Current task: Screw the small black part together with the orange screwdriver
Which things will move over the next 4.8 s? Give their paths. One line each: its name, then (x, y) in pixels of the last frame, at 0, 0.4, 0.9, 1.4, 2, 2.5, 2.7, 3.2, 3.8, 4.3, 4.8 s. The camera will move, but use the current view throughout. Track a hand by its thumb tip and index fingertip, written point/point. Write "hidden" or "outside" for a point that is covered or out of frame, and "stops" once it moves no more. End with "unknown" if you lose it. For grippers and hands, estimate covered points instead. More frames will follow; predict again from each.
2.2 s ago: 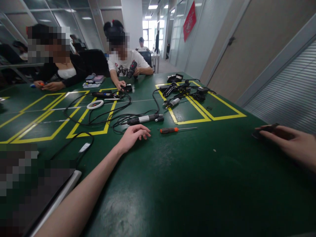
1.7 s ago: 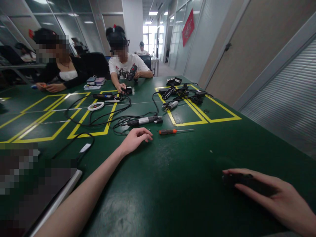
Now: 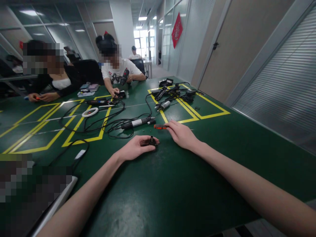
small black part: (151, 142) (153, 146) (153, 148) (152, 150) (151, 149) (151, 149) (151, 149) stops
orange and black screwdriver: (164, 127) (170, 118) (173, 121) (166, 126) (162, 129) (160, 131) (159, 130) (157, 130) (158, 130) (158, 130) (160, 132)
left hand: (157, 149)/(160, 144) (160, 152)/(162, 149) (163, 155)/(161, 152) (164, 158)/(159, 154) (164, 158)/(158, 156) (164, 158)/(159, 156) (164, 158)/(160, 157) (151, 159)/(157, 145) (151, 156)/(155, 144) (155, 157)/(151, 148) (159, 155)/(155, 148)
right hand: (167, 129)/(162, 128) (167, 116)/(163, 119) (172, 99)/(164, 116) (159, 117)/(160, 114) (157, 126)/(155, 119) (152, 135)/(143, 120) (150, 135)/(144, 124) (154, 126)/(144, 115) (160, 113)/(150, 114) (158, 114)/(147, 112) (155, 118)/(150, 115)

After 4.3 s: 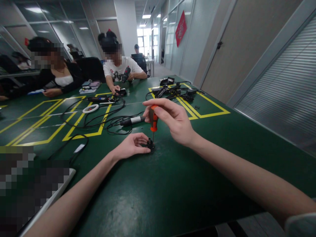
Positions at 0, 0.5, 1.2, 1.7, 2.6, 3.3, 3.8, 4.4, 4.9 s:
right hand: (154, 109)/(144, 108) (151, 113)/(146, 110) (156, 110)/(146, 109) (157, 111)/(145, 108) (156, 117)/(141, 109) (148, 123)/(141, 116) (148, 122)/(142, 117) (147, 122)/(143, 114) (151, 117)/(142, 116)

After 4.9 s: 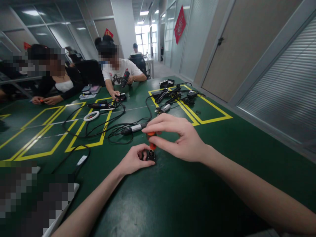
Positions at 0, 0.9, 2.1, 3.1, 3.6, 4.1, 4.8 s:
orange and black screwdriver: (153, 142) (154, 142) (156, 142) (156, 143) (157, 141) (155, 143) (151, 148)
left hand: (156, 164)/(151, 155) (151, 162)/(150, 153) (157, 166)/(154, 155) (155, 164)/(154, 154) (153, 163)/(153, 148) (150, 164)/(150, 153) (150, 159)/(149, 154)
right hand: (151, 136)/(142, 136) (150, 135)/(143, 137) (154, 149)/(149, 139) (153, 149)/(150, 152) (151, 151)/(156, 147) (150, 150)/(152, 154) (149, 153)/(151, 159)

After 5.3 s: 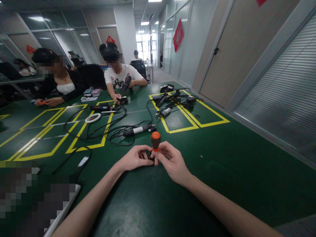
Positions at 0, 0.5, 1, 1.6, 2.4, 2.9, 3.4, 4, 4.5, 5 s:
orange and black screwdriver: (156, 145) (157, 143) (159, 142) (157, 143) (160, 143) (162, 145) (162, 141) (163, 141) (160, 140) (163, 141)
right hand: (152, 151)/(154, 153) (152, 152)/(155, 153) (153, 150)/(156, 151) (153, 151)/(154, 153) (154, 150)/(154, 149) (154, 151)/(155, 153) (155, 148)/(155, 148) (155, 148)/(157, 148) (158, 146)/(156, 137) (155, 147)/(156, 145)

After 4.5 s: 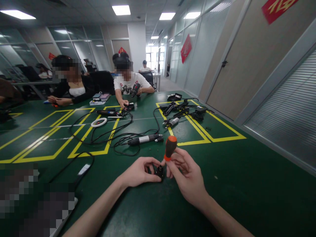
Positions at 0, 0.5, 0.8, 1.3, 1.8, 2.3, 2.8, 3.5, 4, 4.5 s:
left hand: (163, 182)/(163, 169) (163, 183)/(162, 171) (163, 182)/(162, 171) (163, 182)/(161, 171) (163, 182)/(160, 171) (163, 181)/(160, 169) (162, 181)/(157, 168) (160, 181)/(159, 168) (159, 180)/(158, 169) (152, 171)/(159, 165)
right hand: (167, 160)/(164, 150) (163, 161)/(164, 158) (163, 162)/(166, 153) (164, 161)/(166, 155) (163, 163)/(162, 157) (164, 162)/(164, 157) (165, 161)/(163, 158) (165, 162)/(165, 162) stops

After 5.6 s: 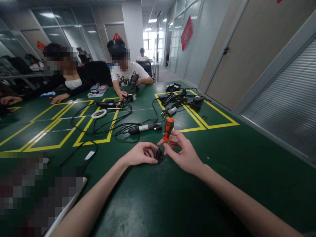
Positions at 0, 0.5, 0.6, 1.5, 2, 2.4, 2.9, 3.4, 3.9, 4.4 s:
orange and black screwdriver: (167, 135) (164, 137) (165, 138) (164, 136) (164, 137) (169, 134) (164, 135) (163, 135) (161, 134) (159, 135)
left hand: (159, 164)/(159, 152) (159, 164)/(159, 154) (159, 164)/(159, 154) (161, 161)/(160, 154) (157, 147)/(158, 150) (156, 147)/(158, 150) (161, 162)/(162, 155) (162, 161)/(161, 153) (154, 151)/(158, 146) (159, 132)/(167, 111)
right hand: (163, 145)/(162, 136) (162, 147)/(160, 127) (162, 149)/(160, 123) (163, 146)/(158, 117) (164, 148)/(155, 128) (165, 147)/(159, 130) (160, 148)/(164, 140) (159, 147)/(161, 137) (158, 144)/(155, 139) (158, 141)/(153, 140)

